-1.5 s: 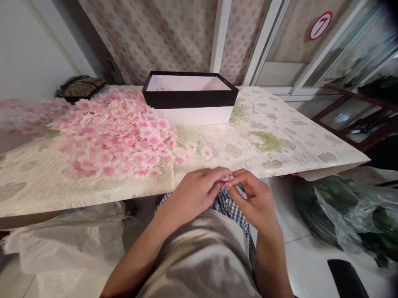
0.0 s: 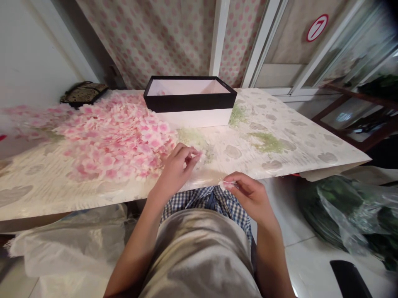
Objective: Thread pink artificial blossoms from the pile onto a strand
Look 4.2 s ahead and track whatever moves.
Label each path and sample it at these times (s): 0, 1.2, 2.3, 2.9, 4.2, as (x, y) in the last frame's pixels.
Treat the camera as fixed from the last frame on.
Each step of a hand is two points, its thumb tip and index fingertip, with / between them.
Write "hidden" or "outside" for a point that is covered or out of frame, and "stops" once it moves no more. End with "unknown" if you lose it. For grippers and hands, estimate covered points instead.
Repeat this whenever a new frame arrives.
pale pink artificial blossom: (226, 184) (234, 198) (236, 205) (239, 203) (227, 218)
pink artificial blossom: (200, 156) (230, 175) (235, 172) (242, 170) (212, 189)
left hand: (197, 157)/(199, 156) (226, 188)/(241, 171) (229, 194)/(248, 183) (234, 195)/(250, 180) (210, 177)/(217, 168)
right hand: (226, 186)/(224, 184) (232, 197)/(235, 196) (236, 202)/(232, 203) (242, 199)/(238, 202) (231, 212)/(229, 223)

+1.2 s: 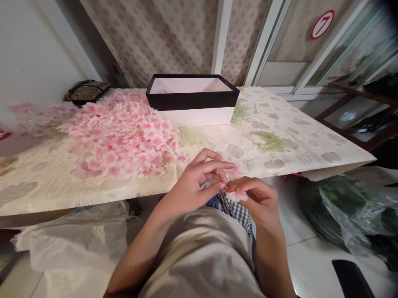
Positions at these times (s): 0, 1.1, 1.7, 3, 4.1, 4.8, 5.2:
pale pink artificial blossom: (236, 195) (238, 203) (241, 201) (229, 216) hidden hidden hidden
pink artificial blossom: (233, 171) (239, 169) (245, 167) (215, 186) hidden hidden hidden
pink artificial blossom: (182, 158) (182, 158) (182, 158) (182, 158) (182, 158) (182, 151) (182, 146)
left hand: (228, 186)/(244, 168) (231, 191)/(251, 181) (236, 193)/(253, 178) (212, 174)/(219, 166) unknown
right hand: (234, 195)/(237, 193) (238, 199)/(235, 200) (244, 197)/(240, 199) (233, 210)/(231, 221) (215, 158)/(209, 156) (214, 157)/(212, 158) (222, 152)/(221, 154)

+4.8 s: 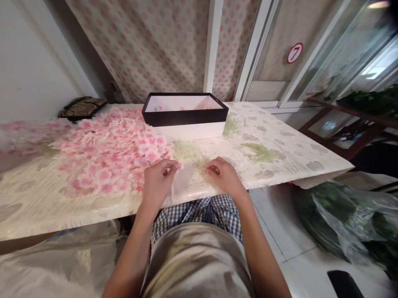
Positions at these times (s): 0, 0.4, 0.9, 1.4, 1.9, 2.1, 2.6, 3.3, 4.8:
pink artificial blossom: (177, 166) (177, 163) (188, 167) (197, 171) (203, 175) (208, 178) (218, 185) (224, 198) (236, 190)
left hand: (177, 165)/(178, 165) (178, 162)/(175, 157) (191, 167)/(186, 167) (199, 170)/(194, 171) (206, 174)/(201, 175) (211, 179)/(209, 180) (215, 193)/(219, 191) (173, 175)/(176, 180) (178, 160)/(181, 159)
right hand: (209, 171)/(207, 172) (215, 165)/(215, 167) (219, 162)/(217, 157) (222, 162)/(223, 161) (217, 179)/(218, 179) (212, 185)/(212, 183) (217, 188)/(218, 184) (222, 198)/(224, 195) (232, 190)/(234, 191)

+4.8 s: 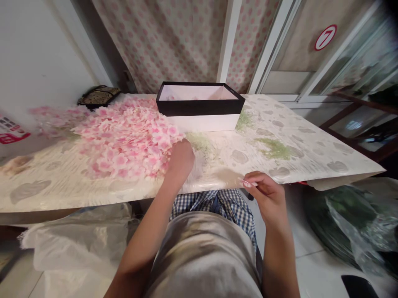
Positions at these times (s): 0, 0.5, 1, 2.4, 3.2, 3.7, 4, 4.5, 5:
pink artificial blossom: (249, 183) (246, 184) (244, 185) (257, 223) (258, 229) (252, 227) (226, 191) (210, 165) (211, 164)
left hand: (189, 150)/(191, 149) (186, 144)/(190, 145) (188, 139)/(187, 143) (236, 197)/(232, 202) (247, 219)/(239, 224) (240, 218)/(233, 223) (217, 181)/(214, 187) (194, 152)/(196, 157) (159, 142)/(157, 130)
right hand: (245, 183)/(246, 184) (241, 184)/(243, 185) (239, 184)/(241, 183) (248, 227)/(254, 219) (255, 227)/(254, 229) (251, 229)/(252, 231) (236, 174)/(232, 173) (231, 162)/(229, 163) (236, 159)/(231, 156)

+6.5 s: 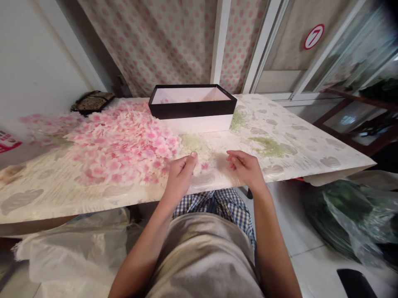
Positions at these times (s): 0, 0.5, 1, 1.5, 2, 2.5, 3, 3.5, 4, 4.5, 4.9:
pale pink artificial blossom: (195, 159) (201, 172) (212, 171) (216, 192) (217, 196) (219, 196) (218, 191) (220, 188) (223, 183) (225, 193) (225, 194)
left hand: (197, 153)/(187, 173) (201, 162)/(198, 172) (210, 163)/(203, 177) (226, 177)/(207, 194) (228, 181)/(212, 194) (222, 188)/(220, 193) (218, 191)/(222, 186) (218, 193)/(223, 185) (224, 191)/(221, 193) (223, 197)/(218, 207) (223, 197)/(223, 211)
right hand: (231, 158)/(227, 154) (232, 156)/(232, 150) (234, 165)/(232, 162) (225, 193)/(229, 191) (221, 195)/(227, 194) (223, 194)/(229, 195) (232, 187)/(233, 187) (228, 205)/(233, 204) (225, 201)/(224, 202) (223, 202)/(225, 204) (225, 200)/(228, 200)

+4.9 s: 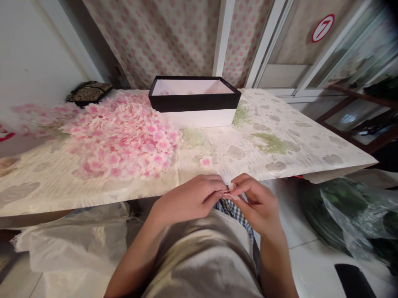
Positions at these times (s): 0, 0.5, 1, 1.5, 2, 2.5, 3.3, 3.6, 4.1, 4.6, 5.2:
pink artificial blossom: (206, 161) (205, 160) (208, 153) (220, 169) (217, 190) (217, 183) (222, 215) (226, 219) (230, 228) (234, 242) (225, 232)
pale pink artificial blossom: (228, 190) (262, 195) (264, 211) (243, 203) (238, 216) (239, 215) (241, 213) (244, 217) (241, 223) (243, 237) (242, 228)
left hand: (226, 194)/(226, 207) (198, 164)/(204, 162) (201, 154)/(200, 157) (217, 171)/(213, 174) (219, 194)/(220, 195) (218, 186)/(218, 186) (230, 205)/(231, 211) (232, 211)/(232, 214) (225, 217)/(225, 232) (230, 233)/(234, 251) (238, 222)/(232, 231)
right hand: (227, 196)/(231, 196) (259, 196)/(260, 185) (260, 212)/(263, 210) (240, 204)/(242, 196) (239, 218)/(238, 217) (239, 218)/(237, 215) (236, 210)/(237, 209) (240, 216)/(238, 216) (231, 227)/(237, 225) (233, 242)/(247, 240) (238, 225)/(240, 224)

